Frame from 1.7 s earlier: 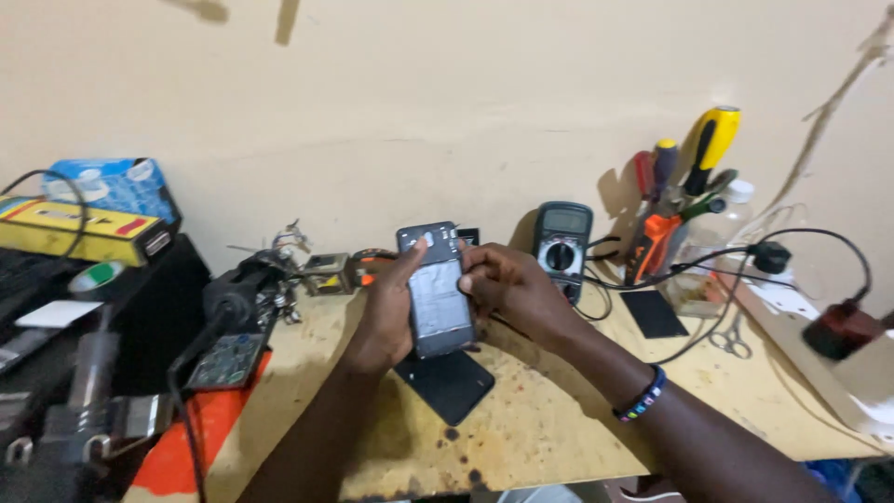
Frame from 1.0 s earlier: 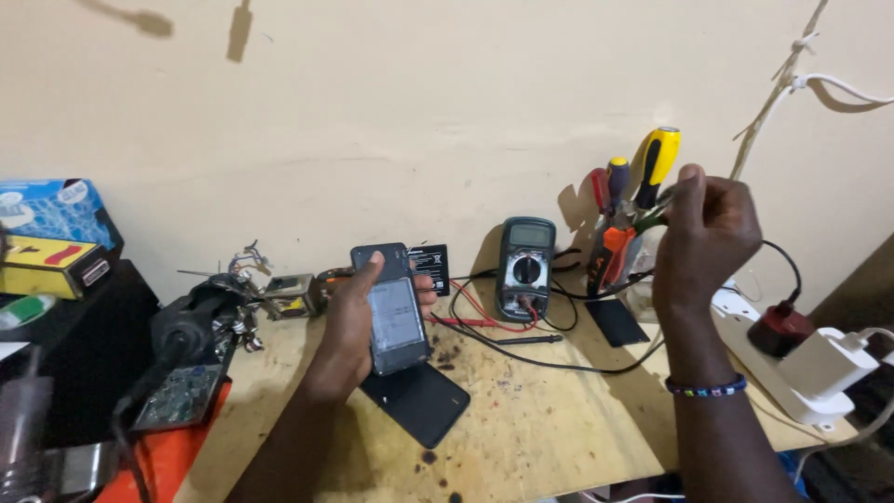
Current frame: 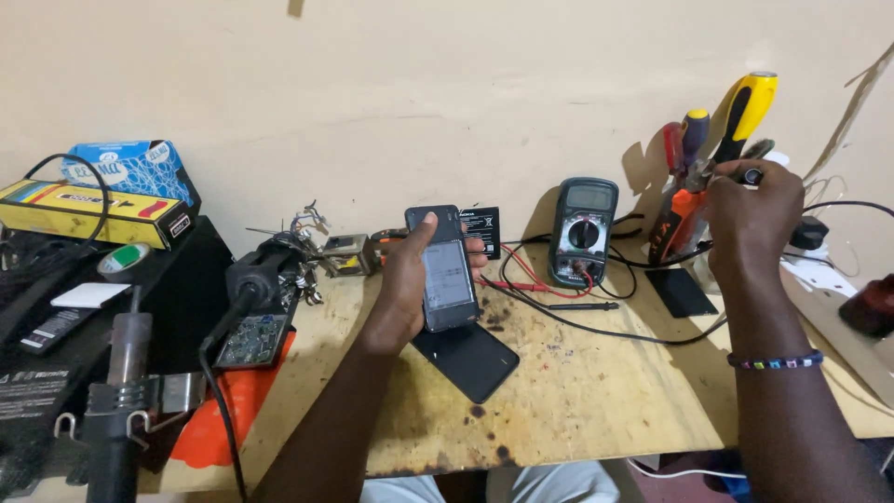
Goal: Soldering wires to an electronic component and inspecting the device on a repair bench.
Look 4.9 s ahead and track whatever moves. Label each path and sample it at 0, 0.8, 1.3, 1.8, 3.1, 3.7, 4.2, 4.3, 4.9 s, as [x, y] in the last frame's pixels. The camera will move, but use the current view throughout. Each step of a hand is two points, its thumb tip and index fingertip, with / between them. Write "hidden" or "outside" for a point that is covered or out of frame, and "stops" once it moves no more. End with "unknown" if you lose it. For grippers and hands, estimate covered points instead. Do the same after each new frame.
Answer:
black smartphone with open back: [444, 268] [445, 269] [446, 270] [445, 269] [445, 269] [435, 291] [411, 313] [401, 299] [401, 296]
small green screwdriver: [735, 177] [737, 176] [738, 176] [741, 171] [506, 210] [523, 213] [505, 241] [508, 253] [509, 253]
black phone back cover: [467, 356] [467, 356] [467, 356] [467, 356] [467, 356] [467, 356] [467, 356] [467, 356] [468, 334]
left hand: [430, 218]/[468, 228] [432, 219]/[467, 227] [432, 219]/[467, 227] [432, 219]/[468, 227] [425, 218]/[464, 228] [404, 217]/[446, 222] [386, 217]/[444, 245] [364, 211]/[423, 231] [353, 214]/[409, 230]
right hand: [714, 186]/[716, 161] [725, 183]/[722, 165] [725, 181]/[726, 163] [728, 176]/[726, 160] [514, 188]/[524, 146] [508, 215]/[542, 177] [485, 246]/[501, 211] [484, 245]/[486, 222] [459, 320]/[456, 313]

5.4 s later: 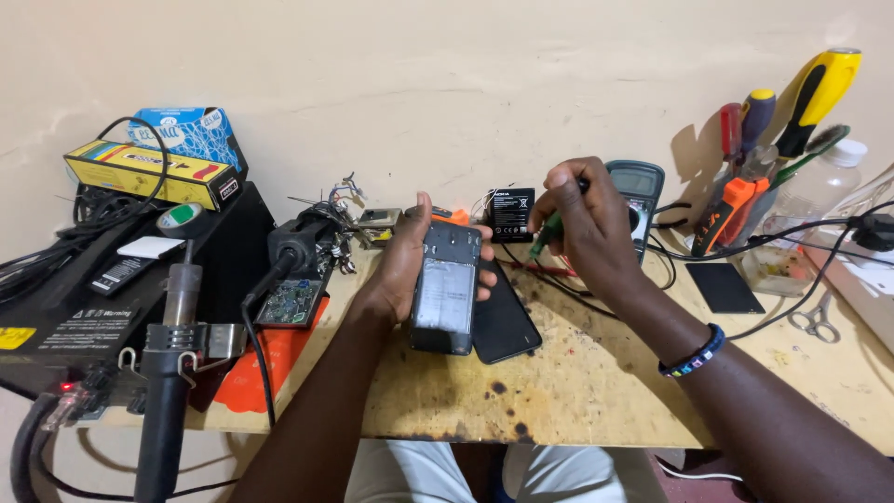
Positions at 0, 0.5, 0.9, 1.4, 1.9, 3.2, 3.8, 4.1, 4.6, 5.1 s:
black smartphone with open back: [446, 288] [443, 287] [444, 286] [426, 288] [425, 292] [432, 287] [432, 284] [434, 284] [434, 284] [429, 272]
small green screwdriver: [546, 233] [523, 224] [510, 236] [494, 251] [494, 251] [502, 243] [498, 238] [504, 240] [504, 236] [529, 232]
left hand: [421, 193]/[495, 231] [419, 193]/[488, 234] [433, 198]/[483, 241] [425, 203]/[473, 245] [432, 206]/[476, 257] [428, 202]/[474, 246] [424, 199]/[470, 240] [425, 199]/[472, 240] [426, 198]/[474, 241] [443, 182]/[485, 239]
right hand: [560, 171]/[545, 183] [522, 205]/[531, 195] [508, 222]/[518, 210] [492, 241]/[481, 222] [494, 234]/[480, 214] [499, 232]/[493, 220] [502, 243]/[500, 212] [500, 236]/[505, 214] [502, 242]/[502, 215] [513, 240]/[518, 217]

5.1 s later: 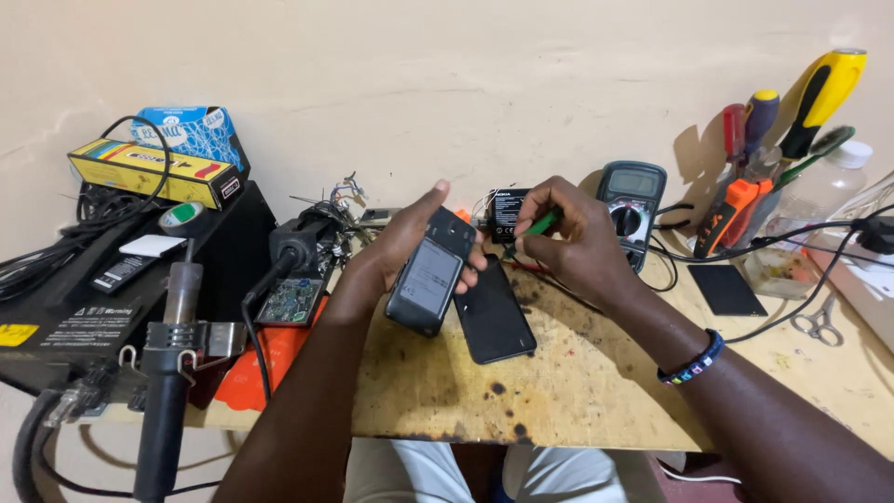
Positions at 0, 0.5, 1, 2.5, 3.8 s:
black smartphone with open back: [430, 271] [438, 288] [441, 289] [437, 280] [431, 275]
small green screwdriver: [531, 232] [530, 240] [515, 236] [500, 235] [523, 235]
left hand: [445, 181]/[487, 239] [451, 199]/[494, 261] [454, 203]/[487, 262] [434, 191]/[472, 244] [426, 189]/[471, 238]
right hand: [515, 240]/[520, 217] [507, 254]/[512, 229] [505, 241]/[517, 228] [499, 231]/[498, 214] [515, 236]/[518, 229]

